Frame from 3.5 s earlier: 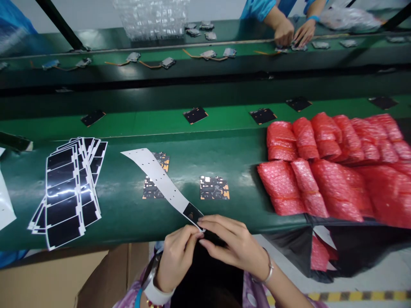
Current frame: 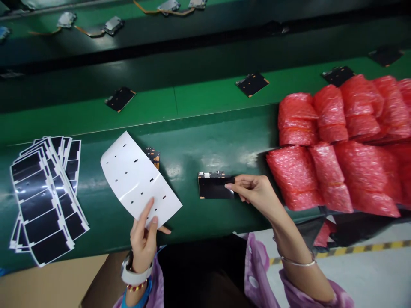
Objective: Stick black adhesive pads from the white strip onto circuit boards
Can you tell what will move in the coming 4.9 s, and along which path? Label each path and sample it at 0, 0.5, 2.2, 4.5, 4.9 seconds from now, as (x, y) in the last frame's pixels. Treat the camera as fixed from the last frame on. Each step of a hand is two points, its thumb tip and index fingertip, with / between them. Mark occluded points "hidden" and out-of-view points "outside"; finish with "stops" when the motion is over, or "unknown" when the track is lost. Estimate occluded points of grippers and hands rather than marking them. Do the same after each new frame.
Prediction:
white strip of black pads: (37, 207) (37, 207) hidden hidden (176, 237)
black adhesive pad: (216, 187) (215, 187) (219, 188) (284, 82) (284, 82)
circuit board: (214, 184) (214, 184) (216, 184) (284, 82) (284, 82)
circuit board: (152, 157) (152, 157) (152, 157) (151, 163) (200, 178)
circuit board: hidden hidden hidden (153, 196) (208, 214)
right hand: (225, 185)/(235, 193) (224, 184)/(235, 191) (217, 195)/(227, 179) (140, 194)/(141, 168) (203, 208)/(194, 185)

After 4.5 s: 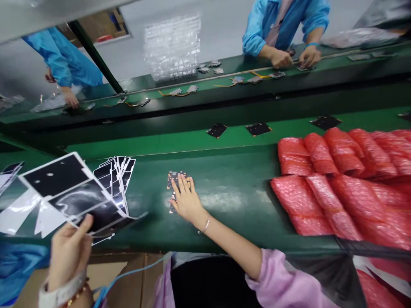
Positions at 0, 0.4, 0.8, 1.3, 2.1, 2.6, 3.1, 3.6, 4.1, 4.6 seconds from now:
white strip of black pads: hidden (194, 230) (196, 238) (204, 240) (190, 231) (170, 208) stops
black adhesive pad: hidden (187, 202) (182, 209) (184, 209) (178, 201) (196, 180) (199, 182) stops
black adhesive pad: hidden (194, 233) (198, 245) (209, 254) (182, 227) (171, 217) stops
circuit board: (177, 181) (216, 195) stops
circuit board: (178, 204) (221, 219) (222, 207) stops
right hand: (169, 200)/(173, 180) (217, 213)/(211, 192) (193, 243)/(187, 226) (214, 220)/(213, 228) (205, 216)/(221, 228) (218, 192)/(228, 198) stops

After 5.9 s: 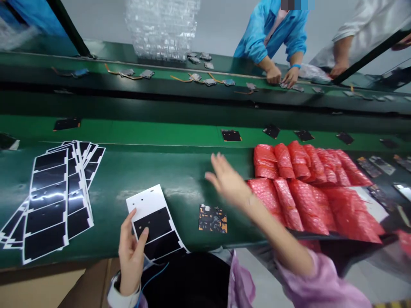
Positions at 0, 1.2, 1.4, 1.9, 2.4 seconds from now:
white strip of black pads: hidden (190, 241) (198, 228) (183, 246) (177, 226)
black adhesive pad: hidden (190, 239) (227, 209) (184, 233) (191, 229)
right hand: (207, 180)/(214, 161) (201, 245)/(194, 246) (243, 207)/(233, 212) (209, 227)/(206, 200) (205, 216)/(207, 219)

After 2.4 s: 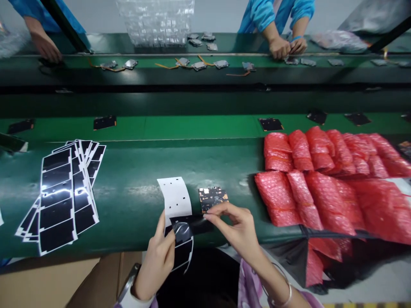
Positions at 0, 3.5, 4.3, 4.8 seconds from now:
white strip of black pads: (178, 222) hidden (106, 202) (106, 202)
black adhesive pad: (191, 227) (214, 199) (276, 118) (276, 118)
circuit board: (213, 199) (214, 198) (273, 118) (273, 118)
red bubble-wrap packet: (277, 198) (277, 198) (273, 187) (239, 202)
right hand: (205, 215)/(207, 217) (218, 218)/(222, 205) (261, 194)/(279, 181) (258, 210)/(250, 206)

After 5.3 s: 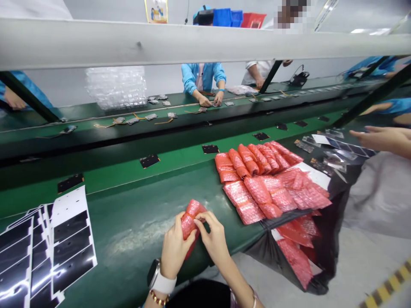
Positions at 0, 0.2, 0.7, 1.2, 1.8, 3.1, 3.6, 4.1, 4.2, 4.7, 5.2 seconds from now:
red bubble-wrap packet: (191, 224) (191, 224) (183, 238) (148, 225) (145, 229) (145, 229) (145, 229) (145, 229) (145, 229) (146, 231) (153, 231)
red bubble-wrap packet: (243, 202) (243, 202) (243, 202) (243, 202) (241, 199) (225, 247) (200, 247) (194, 234) (194, 229) (200, 208) (205, 202)
left hand: (190, 228)/(187, 214) (189, 228)/(187, 215) (180, 244)/(174, 230) (163, 232)/(150, 215) (228, 248)/(235, 227) (211, 265)/(215, 259) (198, 239)/(197, 230) (186, 244)/(184, 221) (174, 240)/(173, 219) (132, 232)/(117, 222) (140, 229)/(134, 229)
right hand: (198, 219)/(195, 222) (200, 222)/(200, 227) (279, 225)/(278, 231) (244, 220)/(244, 207) (246, 216)/(245, 199) (236, 218)/(237, 224) (305, 235)/(312, 245) (193, 229)/(194, 219) (197, 220)/(197, 216) (215, 200)/(211, 193) (222, 186)/(216, 177)

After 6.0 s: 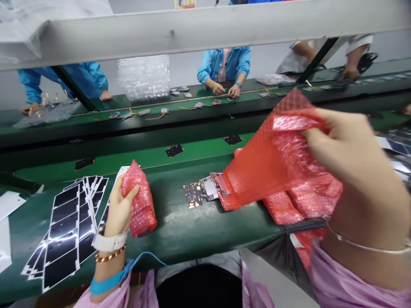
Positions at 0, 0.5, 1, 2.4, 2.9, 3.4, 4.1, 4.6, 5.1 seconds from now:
red bubble-wrap packet: (139, 201) (138, 188) (133, 212) hidden hidden hidden hidden hidden hidden
red bubble-wrap packet: (273, 154) (225, 157) (178, 160) hidden hidden hidden hidden hidden hidden
dark circuit board with orange patches: (193, 194) (193, 194) (193, 194) (193, 194) (193, 194) (193, 194) (193, 194) (169, 195) (174, 198)
circuit board with silver shield: hidden hidden hidden (162, 203) (162, 203) (162, 203) (186, 247) (183, 234) (183, 234)
circuit board with silver shield: hidden hidden hidden (135, 206) (137, 206) (136, 208) (137, 218) (129, 207) (150, 205)
dark circuit board with orange patches: hidden hidden hidden hidden (144, 222) (149, 227) (150, 239) (150, 239) (154, 239)
left hand: (140, 182)/(132, 172) (140, 165)/(130, 154) (126, 212)/(118, 213) (161, 223)/(150, 208) (146, 224)/(141, 208) (154, 230)/(146, 216) (136, 220)/(135, 210) (129, 206)/(133, 206) (157, 233)/(160, 214)

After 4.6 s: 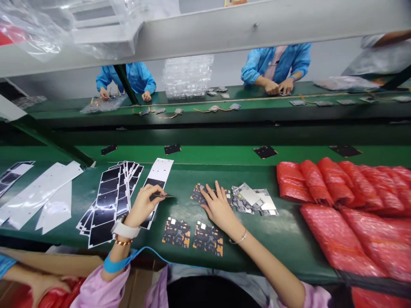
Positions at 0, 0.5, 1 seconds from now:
dark circuit board with orange patches: (225, 199) (219, 202) (242, 201)
circuit board with silver shield: (161, 196) (179, 199) (177, 199)
left hand: (161, 195)/(164, 196) (182, 228)/(188, 210) (206, 227)/(207, 206)
right hand: (205, 202)/(201, 190) (218, 215)/(216, 188) (242, 196)/(235, 192)

